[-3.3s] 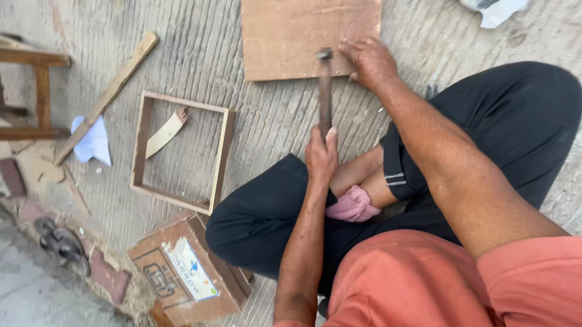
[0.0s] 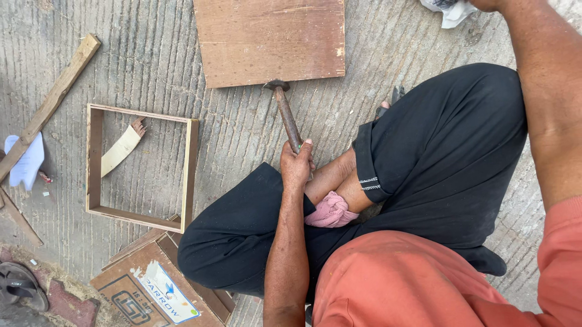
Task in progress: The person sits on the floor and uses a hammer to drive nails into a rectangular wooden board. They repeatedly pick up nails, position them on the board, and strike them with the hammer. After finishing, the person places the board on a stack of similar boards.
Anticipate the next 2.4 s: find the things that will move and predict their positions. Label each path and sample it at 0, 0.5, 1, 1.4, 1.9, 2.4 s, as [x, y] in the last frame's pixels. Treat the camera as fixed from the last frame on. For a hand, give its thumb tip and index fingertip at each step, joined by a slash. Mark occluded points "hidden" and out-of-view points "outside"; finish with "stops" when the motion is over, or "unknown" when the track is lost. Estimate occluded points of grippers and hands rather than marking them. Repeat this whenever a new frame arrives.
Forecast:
hammer with wooden handle: [286, 116] [286, 118] [274, 130] [249, 147] [241, 143] [225, 137]
small metal nail: hidden hidden hidden [280, 121] [269, 120] [267, 140]
left hand: [310, 140]/[305, 146] [309, 143]/[305, 148] [295, 147]/[296, 152] [270, 149]/[275, 155] [267, 149]/[271, 153] [264, 145]/[258, 148]

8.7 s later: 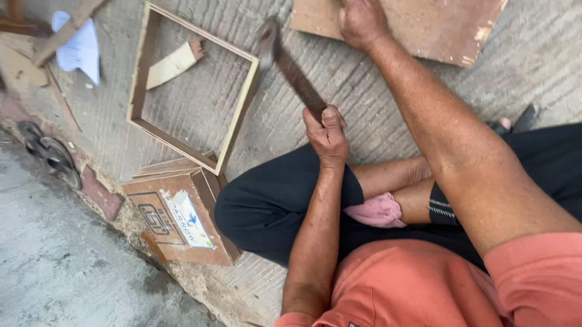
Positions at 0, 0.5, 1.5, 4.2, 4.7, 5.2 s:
hammer with wooden handle: [295, 77] [323, 59] [305, 84] stops
plain rectangular plywood board: hidden hidden outside [137, 305] [149, 293] [157, 263]
left hand: [329, 104]/[330, 104] [339, 100]/[339, 110] [306, 10]/outside outside/[183, 313] [191, 317]/[192, 309] [202, 291]/[197, 299]

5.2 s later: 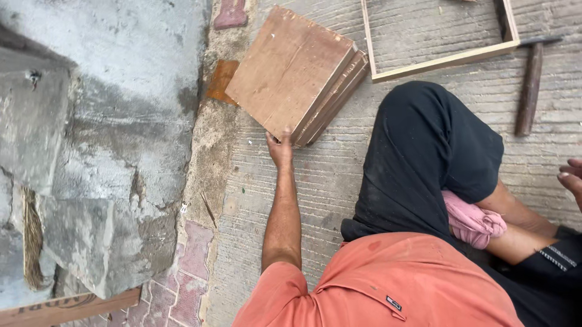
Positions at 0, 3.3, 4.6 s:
plain rectangular plywood board: [290, 71] [300, 66] [304, 73]
left hand: [288, 125]/[266, 128] [307, 79]/[284, 72] [572, 164]/[572, 165]

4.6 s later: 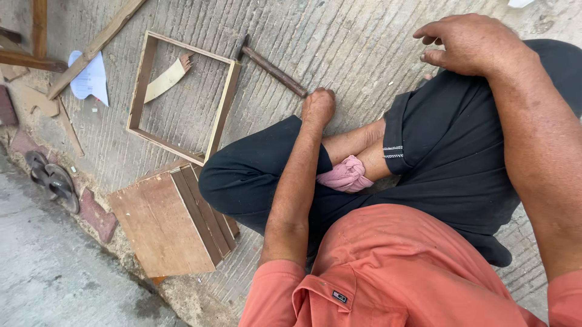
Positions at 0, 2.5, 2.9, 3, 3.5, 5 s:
white plastic bag of nails: [520, 3] hidden outside outside [420, 67] [415, 51]
left hand: [328, 96]/[332, 94] [398, 66]/[392, 53] [392, 70]/[388, 55] [396, 64]/[393, 46] [408, 65]/[409, 45] [369, 51]/[372, 48]

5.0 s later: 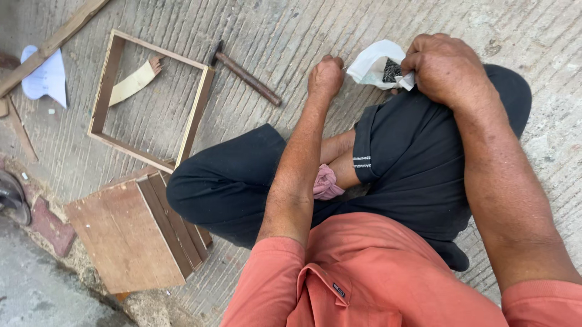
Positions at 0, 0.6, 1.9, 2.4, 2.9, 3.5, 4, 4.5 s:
white plastic bag of nails: [383, 67] [384, 64] [379, 71] [174, 240] [88, 292] [101, 291] stops
left hand: [340, 65]/[343, 62] [347, 60]/[345, 59] [392, 93]/[376, 56] [171, 228]/[147, 219] [90, 282]/[70, 289] [233, 236]/[230, 226] [231, 236]/[228, 223] [164, 222]/[150, 203]
right hand: [417, 71]/[405, 68] [421, 70]/[408, 67] [382, 92]/[375, 85] unknown

